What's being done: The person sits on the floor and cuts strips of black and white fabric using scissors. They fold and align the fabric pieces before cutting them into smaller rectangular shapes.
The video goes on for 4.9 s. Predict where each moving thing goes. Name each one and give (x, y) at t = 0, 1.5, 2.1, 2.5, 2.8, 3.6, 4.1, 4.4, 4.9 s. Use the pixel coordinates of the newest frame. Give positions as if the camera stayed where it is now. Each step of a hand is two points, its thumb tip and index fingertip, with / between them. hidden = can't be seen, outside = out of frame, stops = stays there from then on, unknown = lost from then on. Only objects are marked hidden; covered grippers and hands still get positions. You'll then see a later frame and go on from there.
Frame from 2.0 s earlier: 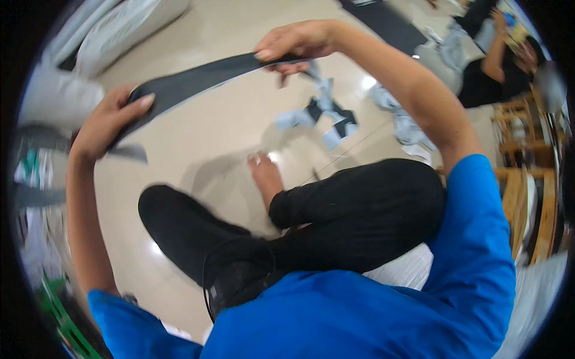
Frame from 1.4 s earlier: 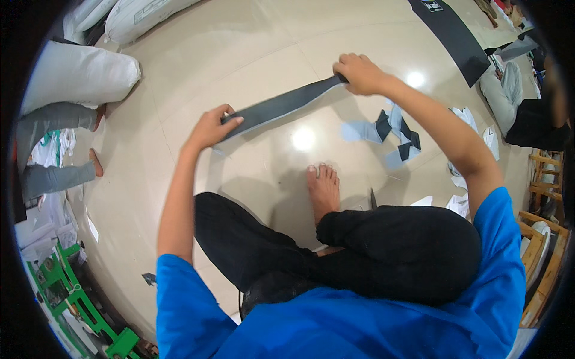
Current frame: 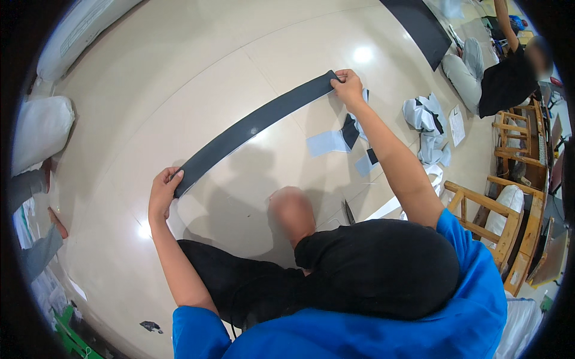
black and light blue fabric strip: (252, 125) (338, 125) stops
black and light blue fabric strip: (368, 158) (390, 129) (337, 140) (294, 142) (285, 156) (285, 155) (325, 99) (290, 105) (278, 114)
left hand: (182, 172)/(183, 172) (249, 155)/(245, 149) (341, 138)/(344, 124) (210, 130)/(213, 125) (200, 170)/(207, 168) (210, 190)/(208, 185) (225, 170)/(227, 168) (213, 172)/(215, 174) (207, 178)/(201, 179)
right hand: (332, 81)/(337, 75) (410, 91)/(411, 100) (355, 155)/(356, 142) (357, 174)/(352, 167) (349, 169)/(349, 165) (349, 153)/(352, 149) (421, 66)/(417, 66) (367, 68)/(364, 70) (367, 76)/(363, 75)

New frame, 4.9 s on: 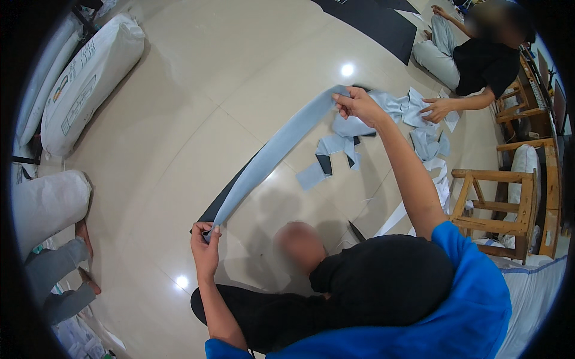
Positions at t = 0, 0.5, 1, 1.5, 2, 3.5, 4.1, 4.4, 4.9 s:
black and light blue fabric strip: (268, 158) (291, 186) (273, 172) (255, 166) (255, 169) stops
left hand: (217, 228)/(212, 229) (235, 247)/(229, 243) (224, 244)/(218, 240) (202, 232)/(199, 232) (203, 232)/(201, 230) (199, 237)/(191, 235) (197, 237)/(192, 237) (198, 237)/(191, 239) (188, 231)/(185, 232)
right hand: (334, 99)/(331, 99) (346, 133)/(340, 132) (336, 110)/(334, 106) (307, 104)/(306, 100) (311, 106)/(309, 102) (320, 103)/(321, 97) (321, 102)/(321, 96) (322, 101)/(322, 97) (339, 142)/(345, 131)

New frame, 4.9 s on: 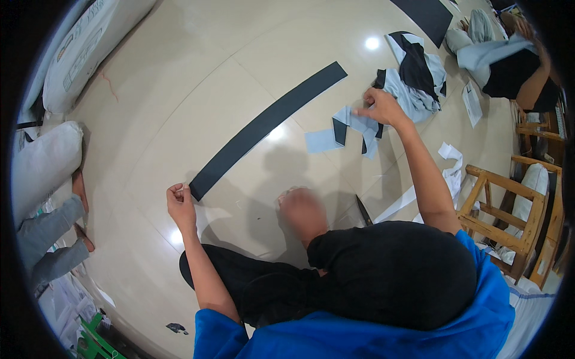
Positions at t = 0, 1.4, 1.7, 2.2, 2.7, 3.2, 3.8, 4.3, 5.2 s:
black and light blue fabric strip: (342, 127) (274, 156) (275, 158) (270, 162) (285, 165) (270, 168) (270, 169) (273, 161) (257, 129)
left hand: (186, 185)/(183, 186) (215, 209)/(213, 205) (221, 220)/(223, 214) (227, 213)/(216, 211) (226, 203)/(218, 199) (212, 208)/(206, 204) (204, 208)/(203, 205) (204, 210)/(202, 206) (190, 188)/(190, 186)
right hand: (359, 110)/(367, 100) (342, 124)/(332, 115) (352, 139)/(345, 136) (318, 122)/(323, 113) (349, 108)/(358, 113) (336, 114)/(344, 98) (339, 120)/(342, 117) (356, 106)/(358, 98) (344, 63)/(343, 67)

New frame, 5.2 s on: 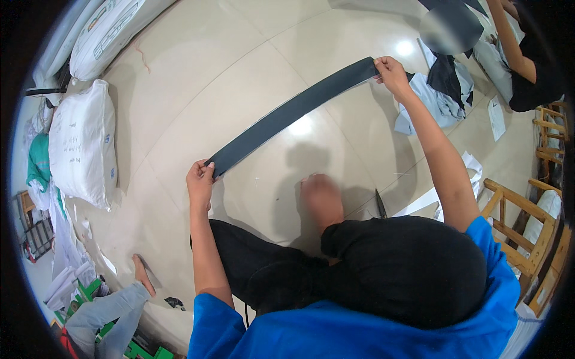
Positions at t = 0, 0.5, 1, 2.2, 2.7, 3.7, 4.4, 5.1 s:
black and light blue fabric strip: (286, 114) (286, 111) (287, 112) (285, 114) (288, 113) (289, 113) (289, 112) (326, 106)
left hand: (212, 163)/(212, 162) (214, 160)/(214, 158) (216, 161)/(214, 159) (215, 161)/(214, 159) (213, 164)/(211, 164) (212, 164)/(211, 167) (218, 160)/(209, 160) (261, 151)/(256, 148)
right hand: (375, 60)/(374, 64) (372, 59)/(372, 63) (372, 61)/(373, 65) (369, 63)/(372, 65) (371, 69)/(374, 61) (375, 68)/(377, 60) (370, 68)/(376, 59) (400, 59)/(401, 55)

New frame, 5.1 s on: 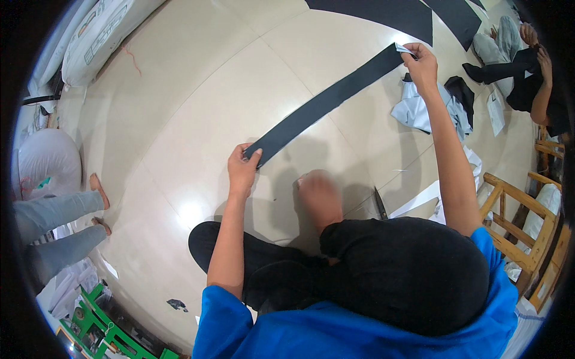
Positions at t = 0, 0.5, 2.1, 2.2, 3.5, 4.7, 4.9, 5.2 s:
black and light blue fabric strip: hidden (302, 118) (296, 133) (296, 134) (281, 147) (275, 145) (273, 144) (271, 149)
black and light blue fabric strip: (323, 103) (267, 155) hidden hidden hidden hidden hidden hidden
left hand: (258, 151)/(253, 147) (262, 150)/(258, 147) (267, 174)/(256, 162) (266, 168)/(253, 157) (262, 153)/(255, 148) (265, 146)/(255, 133) (253, 153)/(247, 143) (254, 159)/(246, 150)
right hand: (399, 54)/(401, 49) (292, 146)/(292, 136) (334, 106)/(339, 98) (333, 107)/(338, 100) (292, 145)/(292, 132) (296, 131)/(293, 118) (298, 126)/(296, 116) (293, 134)/(294, 120)

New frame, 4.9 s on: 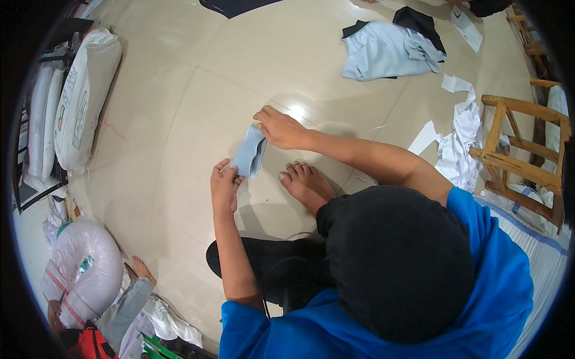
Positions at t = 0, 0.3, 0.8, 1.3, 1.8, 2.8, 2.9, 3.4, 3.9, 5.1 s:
black and light blue fabric strip: (249, 152) (251, 156) (256, 141) (257, 143) (255, 147) stops
white fabric strip: (423, 138) (423, 138) (423, 138) (423, 138) (409, 140) (300, 85) (293, 80) (273, 109) (278, 111) (357, 160)
black scissors: (378, 175) (378, 175) (378, 175) (378, 175) (378, 175) (378, 175) (378, 175) (378, 175) (366, 171) (387, 183)
left hand: (234, 167)/(229, 159) (240, 171)/(233, 165) (264, 153)/(246, 137) (256, 159)/(247, 140) (273, 152)/(259, 133) (357, 143)/(362, 143) (342, 137)/(348, 139) (337, 151)/(335, 147) (343, 161)/(341, 156) (328, 166)/(326, 155)
right hand: (263, 127)/(259, 119) (262, 135)/(259, 123) (264, 136)/(264, 129) (427, 116)/(431, 114) (408, 117)/(412, 117) (285, 45)/(293, 38) (271, 41)/(280, 34) (341, 119)/(344, 113) (371, 177)/(372, 168) (366, 166)/(365, 151)

